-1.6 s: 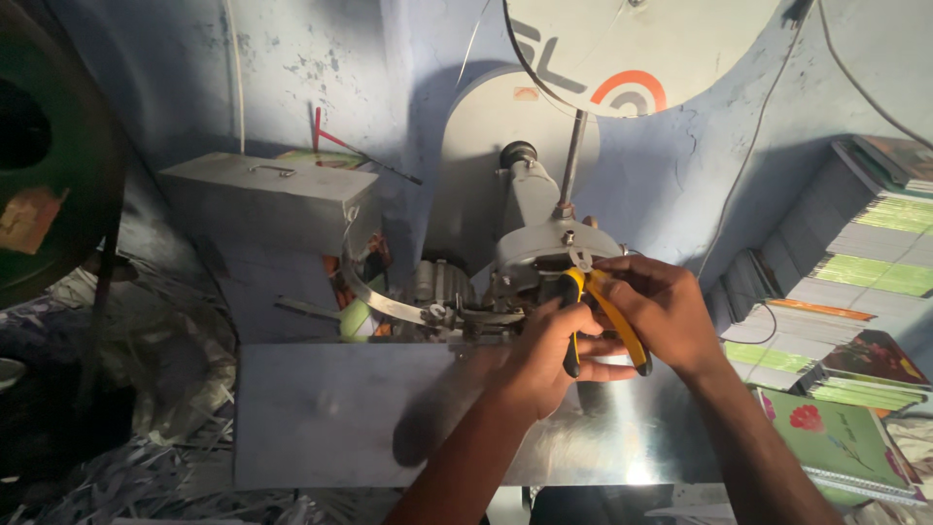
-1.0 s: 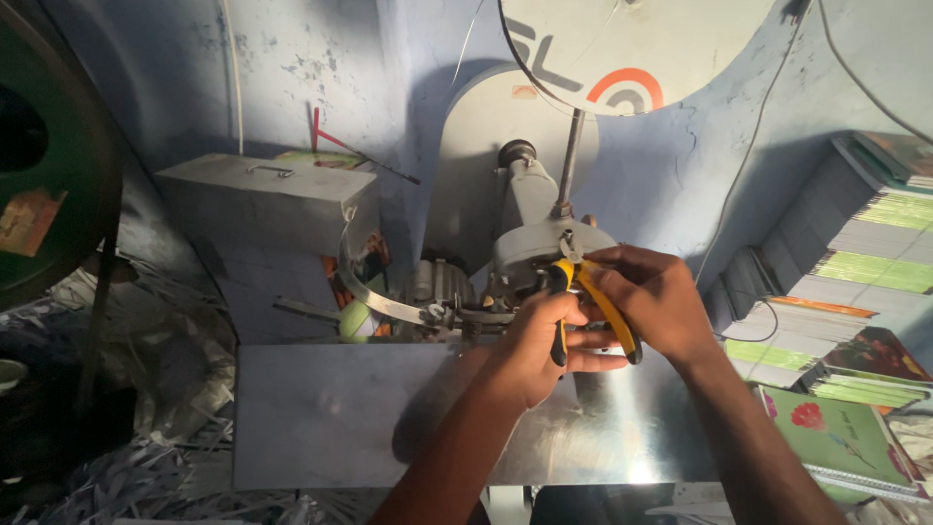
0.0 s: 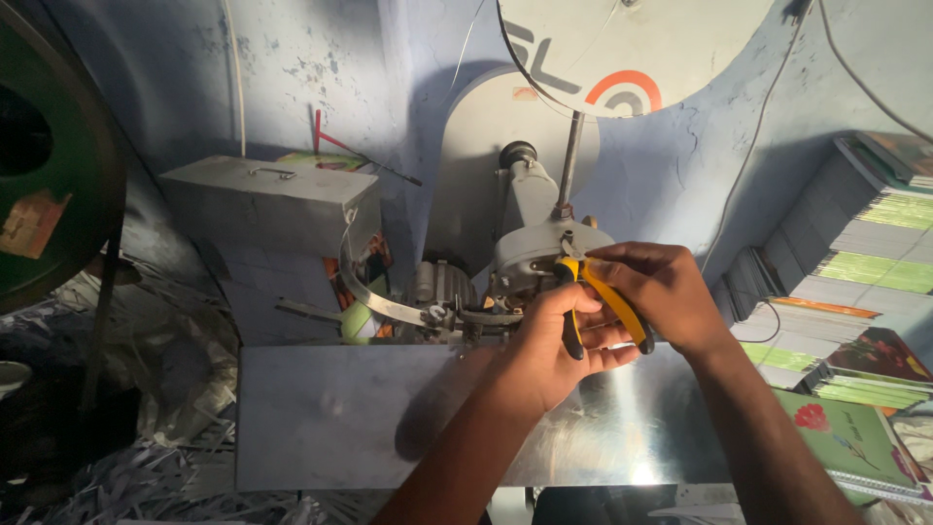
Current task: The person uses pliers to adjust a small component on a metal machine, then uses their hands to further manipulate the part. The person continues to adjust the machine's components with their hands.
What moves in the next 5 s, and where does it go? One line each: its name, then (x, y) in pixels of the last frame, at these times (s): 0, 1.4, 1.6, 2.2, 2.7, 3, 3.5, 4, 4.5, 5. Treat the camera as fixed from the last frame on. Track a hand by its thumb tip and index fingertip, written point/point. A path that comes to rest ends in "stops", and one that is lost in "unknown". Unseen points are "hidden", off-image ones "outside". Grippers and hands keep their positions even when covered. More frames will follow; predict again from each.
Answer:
left hand: (589, 299)/(612, 296) (589, 319)/(618, 305) (589, 319)/(623, 302) (592, 324)/(629, 299) (592, 327)/(631, 297) (593, 326)/(625, 296) (597, 327)/(629, 296) (594, 327)/(628, 297) (596, 328)/(627, 292) (593, 306)/(622, 286)
right hand: (606, 267)/(592, 263) (607, 271)/(595, 263) (606, 271)/(595, 263) (619, 235)/(592, 230) (606, 237)/(592, 251) (605, 242)/(583, 245) (568, 230)/(579, 245) (566, 228)/(582, 235) (574, 233)/(567, 232) (561, 228)/(577, 239)

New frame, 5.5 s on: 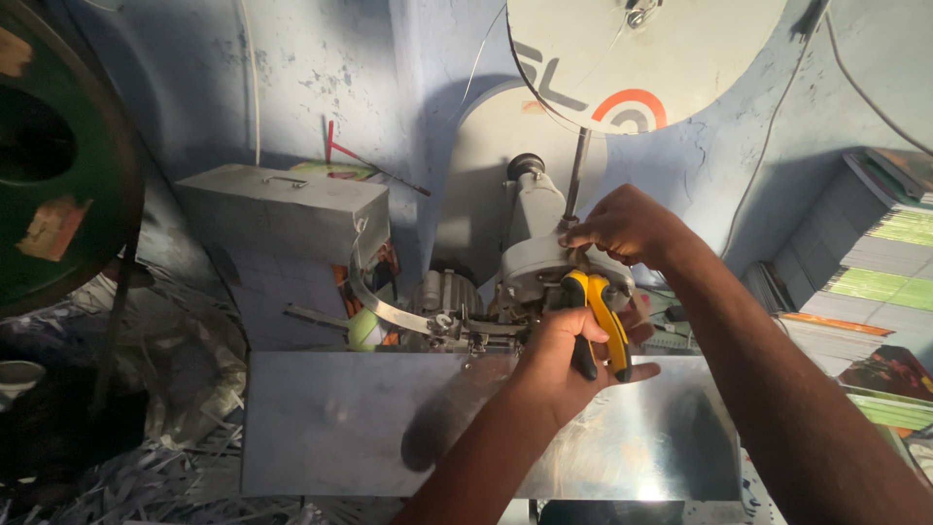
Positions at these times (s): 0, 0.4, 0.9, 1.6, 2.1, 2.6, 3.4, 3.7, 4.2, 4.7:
yellow and black cutting pliers: (589, 298) (587, 317) (582, 306) (653, 297) (663, 271) (629, 281) (625, 275) stops
left hand: (599, 330)/(625, 296) (591, 355)/(614, 320) (586, 341)/(598, 300) (635, 318)/(642, 304) (547, 241)/(556, 228) (567, 241)/(560, 235) (561, 242)/(563, 236) stops
right hand: (569, 239)/(585, 248) (566, 233)/(582, 252) (623, 264)/(611, 283) (657, 314)/(634, 295) (651, 309)/(646, 277) (631, 320)/(632, 275) (627, 308)/(627, 271) (632, 303)/(628, 271) stops

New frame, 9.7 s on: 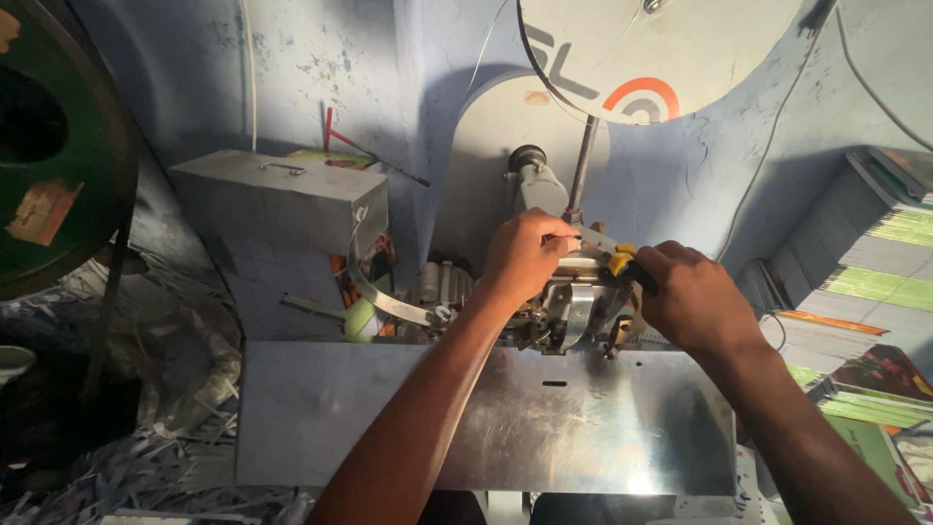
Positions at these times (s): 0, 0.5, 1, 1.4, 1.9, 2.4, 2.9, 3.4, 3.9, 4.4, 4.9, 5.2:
yellow and black cutting pliers: (633, 265) (634, 266) (634, 264) (635, 262) (672, 257) (676, 258) (673, 265) (669, 261) (675, 265) (678, 262) (678, 233) (641, 242)
left hand: (572, 244)/(574, 233) (572, 244)/(573, 233) (574, 243)/(573, 232) (573, 243)/(574, 232) (576, 246)/(571, 234) (576, 246)/(584, 235) (570, 238)/(574, 230) (568, 240)/(578, 231) (581, 245)/(574, 233) (558, 233)/(570, 228) (569, 237)/(573, 227) (601, 250)/(608, 226)
right hand: (640, 286)/(637, 261) (648, 287)/(640, 265) (655, 282)/(641, 268) (647, 279)/(646, 271) (667, 278)/(669, 266) (669, 277)/(670, 273) (666, 281)/(662, 269) (670, 289)/(659, 264) (687, 295)/(670, 270) (691, 289)/(679, 269) (681, 259)/(672, 245) (648, 271)/(635, 258)

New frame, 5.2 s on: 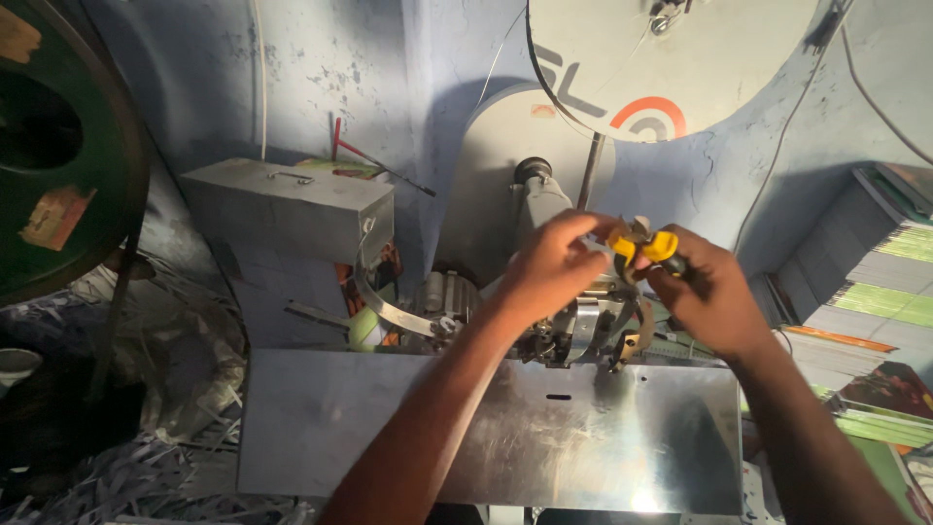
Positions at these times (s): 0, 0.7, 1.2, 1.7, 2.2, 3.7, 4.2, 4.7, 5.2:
yellow and black cutting pliers: (644, 249) (635, 224) (606, 216) (583, 223) (577, 222) (578, 213) stops
left hand: (604, 257)/(611, 232) (599, 244)/(597, 213) (576, 235)/(575, 205) (556, 241)/(551, 217) (542, 237)/(545, 220) (488, 309)/(491, 291) (485, 301)/(482, 314) (495, 312)/(485, 282) (499, 319)/(486, 284)
right hand: (652, 278)/(638, 265) (627, 251)/(636, 230) (608, 236)/(618, 207) (615, 236)/(615, 221) (640, 265)/(629, 263) (655, 316)/(643, 281) (654, 316)/(641, 283) (674, 329)/(667, 330) (659, 320)/(651, 330)

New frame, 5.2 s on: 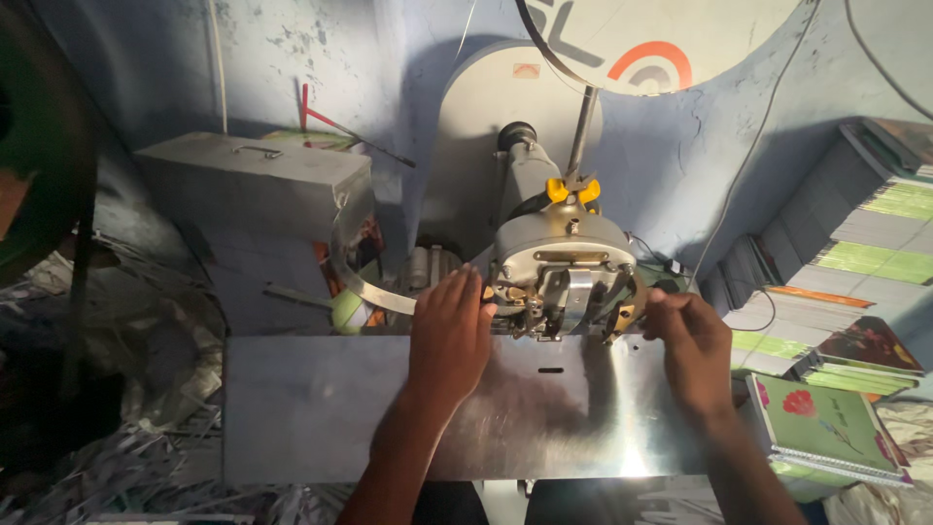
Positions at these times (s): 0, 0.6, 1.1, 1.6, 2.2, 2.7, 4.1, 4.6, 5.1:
left hand: (491, 307)/(475, 270) (489, 307)/(475, 272) (504, 288)/(493, 290) (528, 283)/(510, 311) (520, 274)/(520, 303) (523, 273)/(531, 300) (445, 305)/(436, 292) (457, 290)/(458, 279) (490, 306)/(482, 278)
right hand: (660, 301)/(651, 311) (638, 310)/(634, 296) (648, 301)/(644, 296) (647, 305)/(645, 295) (646, 302)/(644, 302) stops

